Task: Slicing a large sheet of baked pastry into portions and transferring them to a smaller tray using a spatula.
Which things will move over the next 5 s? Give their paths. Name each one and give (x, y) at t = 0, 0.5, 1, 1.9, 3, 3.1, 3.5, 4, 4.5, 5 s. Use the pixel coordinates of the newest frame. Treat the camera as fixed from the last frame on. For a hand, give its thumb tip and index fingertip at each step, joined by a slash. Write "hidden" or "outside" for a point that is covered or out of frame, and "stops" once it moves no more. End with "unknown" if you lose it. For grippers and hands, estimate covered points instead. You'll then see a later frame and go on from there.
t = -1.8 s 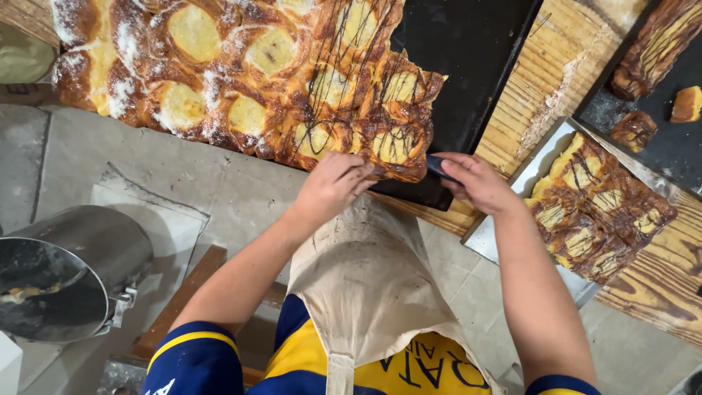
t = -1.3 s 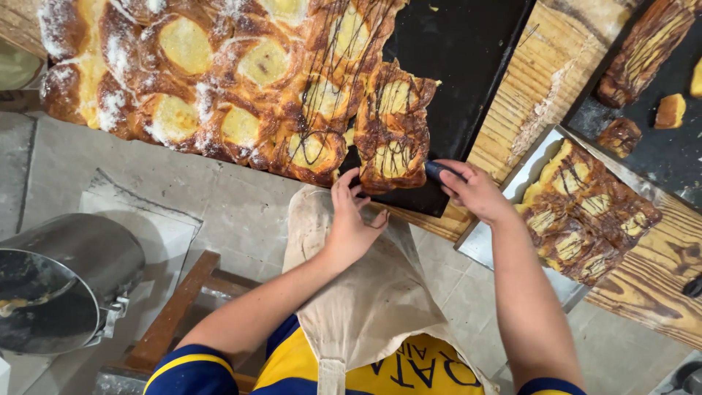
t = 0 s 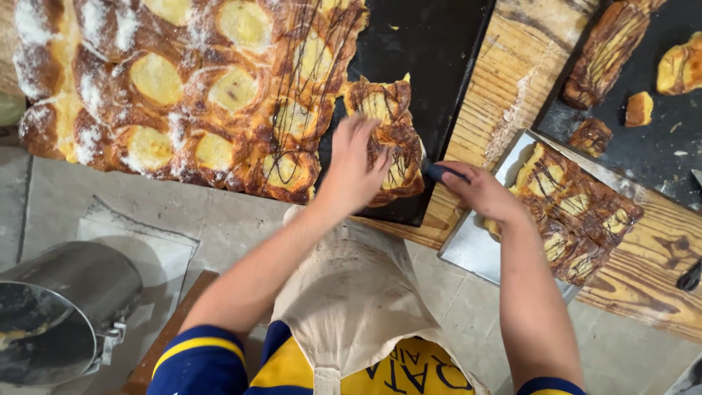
metal spatula with blue handle: (432, 170) (455, 178) (444, 188) (431, 180) (386, 172) (387, 172) (509, 220) (587, 333) (583, 319) (583, 320)
chocolate-drizzled custard pastry square: (378, 104) (374, 121) (377, 121) (341, 163) (295, 232) (286, 237) (418, 246) (527, 284) (533, 285) (552, 286)
chocolate-drizzled custard pastry square: (397, 172) (388, 172) (388, 178) (380, 190) (369, 194) (370, 194) (366, 183) stops
left hand: (387, 152)/(378, 118) (436, 86)/(405, 76) (460, 117)/(431, 100) (360, 145)/(381, 144) (274, 239)/(280, 205) (263, 244)/(268, 208) (411, 244)/(423, 214) (530, 289)/(526, 269) (538, 294)/(532, 278) (554, 303)/(537, 272)
right hand: (445, 183)/(438, 172) (469, 208)/(466, 194) (454, 220)/(451, 206) (440, 213)/(442, 192) (400, 200)/(400, 177) (400, 202)/(401, 179) (508, 259)/(517, 241) (587, 360)/(587, 349) (583, 341)/(580, 331) (583, 342)/(582, 334)

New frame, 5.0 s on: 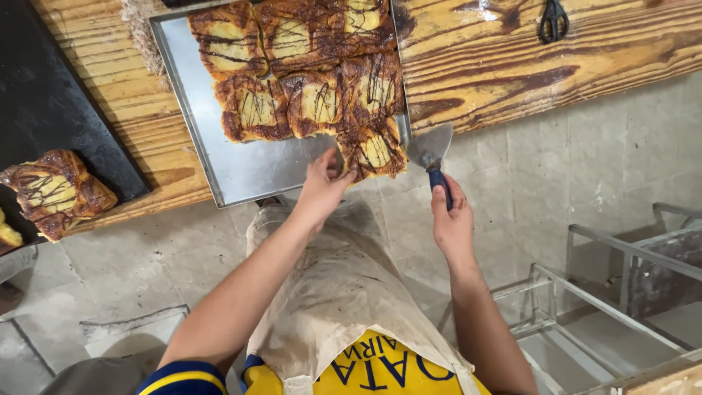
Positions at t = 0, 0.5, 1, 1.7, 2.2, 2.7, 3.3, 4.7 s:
metal spatula with blue handle: (432, 162) (437, 155) (454, 168) (296, 176) (88, 174) (210, 215) (335, 235) (36, 217)
chocolate-drizzled custard pastry square: (373, 150) (388, 145) (380, 154) stops
chocolate-drizzled custard pastry square: (55, 193) (55, 193) (55, 193) (55, 193) (60, 197) (163, 197) (303, 166) (301, 171)
left hand: (355, 170)/(334, 148) (381, 155)/(357, 140) (371, 183)/(347, 165) (198, 229)/(198, 214) (39, 187)/(42, 187) (144, 174)/(159, 163) (264, 176)/(260, 160) outside
right hand: (441, 187)/(444, 177) (446, 183)/(447, 172) (461, 198)/(463, 187) (322, 199)/(320, 183) (107, 188)/(118, 175) (219, 241)/(224, 222) (341, 267)/(350, 251) (49, 218)/(58, 206)

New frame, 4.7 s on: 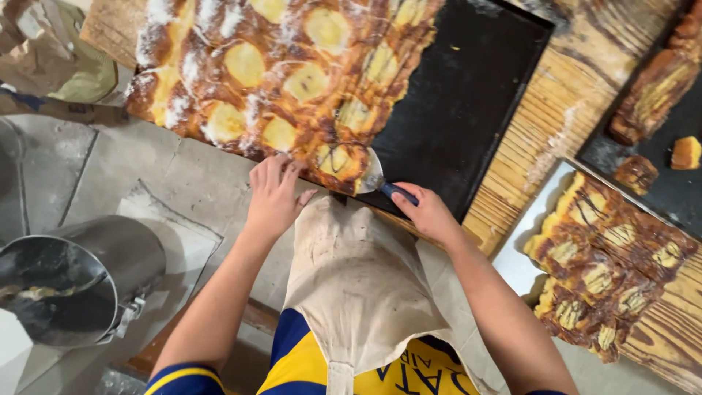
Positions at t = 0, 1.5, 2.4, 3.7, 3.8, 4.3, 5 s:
metal spatula with blue handle: (380, 183) (379, 183) (382, 172) (375, 173) (367, 177) (379, 174) (395, 178)
chocolate-drizzled custard pastry square: (340, 163) (344, 160) (347, 158) (341, 158) (341, 156) (345, 159) (356, 169)
left hand: (318, 192)/(302, 169) (314, 172)/(305, 159) (321, 182)/(304, 151) (330, 151)/(306, 137) (331, 148)/(307, 136) (333, 147)/(313, 134) (340, 179)/(331, 168)
right hand: (396, 196)/(394, 187) (376, 180)/(368, 173) (379, 173)/(372, 172) (372, 173)/(368, 165) (365, 178)/(362, 168) (386, 178)/(380, 169) (399, 180)/(387, 174)

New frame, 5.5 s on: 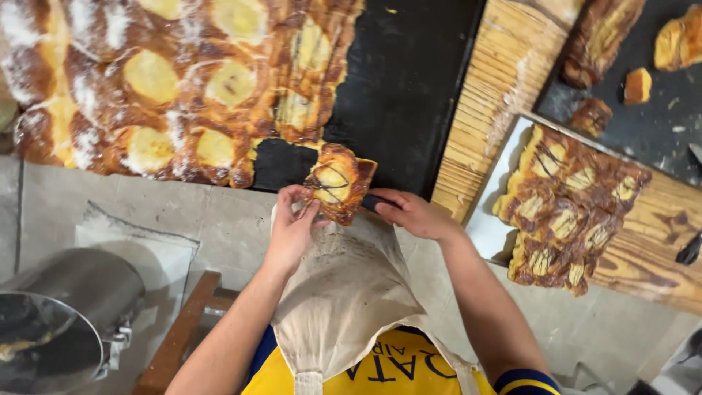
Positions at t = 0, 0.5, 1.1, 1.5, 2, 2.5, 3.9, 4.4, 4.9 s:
metal spatula with blue handle: (371, 201) (395, 230) (485, 278) (495, 283) (513, 308) (509, 302) (348, 85) (375, 20) (366, 16)
chocolate-drizzled custard pastry square: (337, 182) (374, 202) (506, 251) (518, 253) (514, 246) (512, 247) (502, 233) stops
left hand: (313, 200)/(303, 192) (343, 205)/(337, 191) (498, 236)/(491, 217) (513, 258)/(492, 227) (505, 250)/(483, 219) (501, 249)/(485, 219) (235, 105)/(244, 83) (255, 26)/outside outside
right hand: (375, 208)/(366, 193) (399, 243)/(397, 221) (494, 286)/(485, 273) (506, 300)/(494, 287) (530, 340)/(516, 324) (524, 334)/(512, 317) (358, 80)/(353, 72) (391, 34)/(391, 27) (367, 13)/(362, 6)

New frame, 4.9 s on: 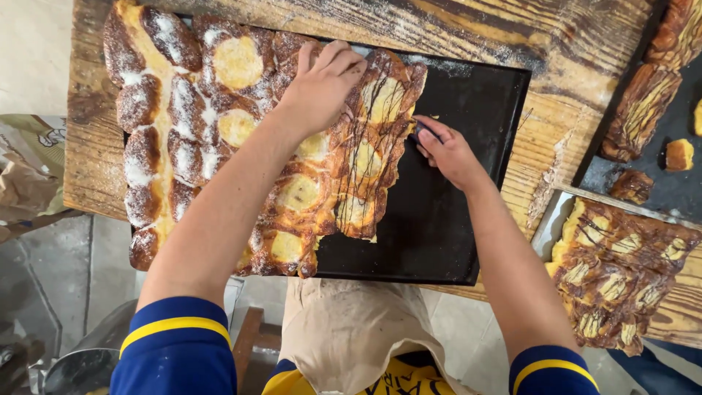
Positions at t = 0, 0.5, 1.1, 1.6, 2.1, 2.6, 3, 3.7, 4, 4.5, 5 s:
metal spatula with blue handle: (419, 129) (438, 138) (417, 158) (430, 173) (393, 219) (407, 213) (384, 230) (400, 230) (420, 234) (483, 188) (456, 150)
chocolate-drizzled custard pastry square: (386, 97) (394, 96) (399, 99) (422, 108) (422, 110) (420, 111) (422, 111) (422, 107) (417, 109) (424, 111) (421, 128)
two-portion chocolate-drizzled pastry strip: (362, 187) (365, 184) (370, 183) (374, 187) (372, 186) (374, 183) (374, 186) (382, 184) (392, 194) (390, 196) (398, 209)
left hand: (324, 97)/(361, 69) (339, 140)/(358, 88) (330, 135)/(356, 117) (337, 158)/(358, 123) (310, 219)/(337, 177) (340, 229)/(346, 177) (321, 223)/(329, 194) (340, 220)/(340, 201) (355, 238)/(358, 209) (415, 102)/(384, 86) (443, 75)/(434, 98)
right hand: (422, 132)/(414, 117) (456, 146)/(449, 138) (421, 157)/(412, 147) (437, 176)/(432, 165) (402, 220)/(392, 210) (415, 211)/(402, 202) (384, 225)/(376, 224) (401, 222)/(392, 228) (424, 238)/(417, 232) (497, 207)/(491, 195) (479, 177)/(466, 162)

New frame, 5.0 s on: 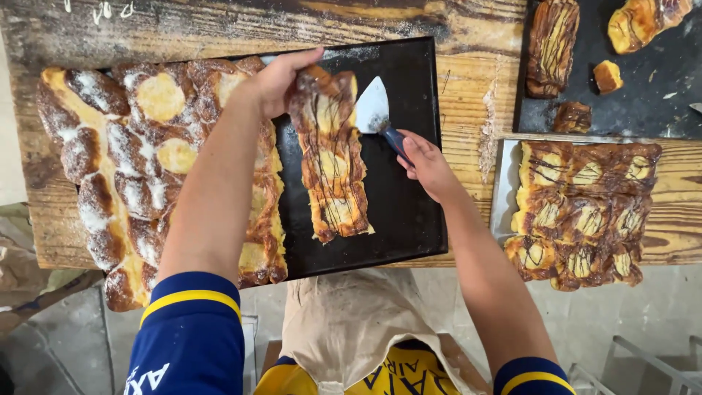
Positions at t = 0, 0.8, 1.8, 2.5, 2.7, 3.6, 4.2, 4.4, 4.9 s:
metal spatula with blue handle: (381, 123) (370, 142) (350, 135) (532, 267) (581, 268) (672, 256) (683, 260) (567, 221) (374, 143)
chocolate-drizzled custard pastry square: (326, 106) (297, 113) (220, 82) (491, 225) (553, 231) (651, 228) (628, 222) stops
two-portion chocolate-drizzled pastry strip: (337, 190) (333, 188) (328, 179) (342, 175) (342, 175) (342, 175) (342, 175) (342, 175) (326, 173)
left hand: (326, 53)/(331, 77) (257, 93)/(271, 86) (182, 86)/(208, 73) (501, 190)/(501, 193) (571, 199)/(563, 194) (685, 209)/(655, 196) (578, 221)/(579, 209) (458, 219)/(459, 207) (306, 159)/(285, 161)
right hand: (406, 140)/(398, 133) (387, 172)/(381, 164) (364, 165)/(366, 153) (537, 298)/(528, 286) (582, 297)/(572, 286) (677, 280)/(663, 271) (676, 288)/(679, 279) (587, 252)/(580, 235) (394, 155)/(388, 149)

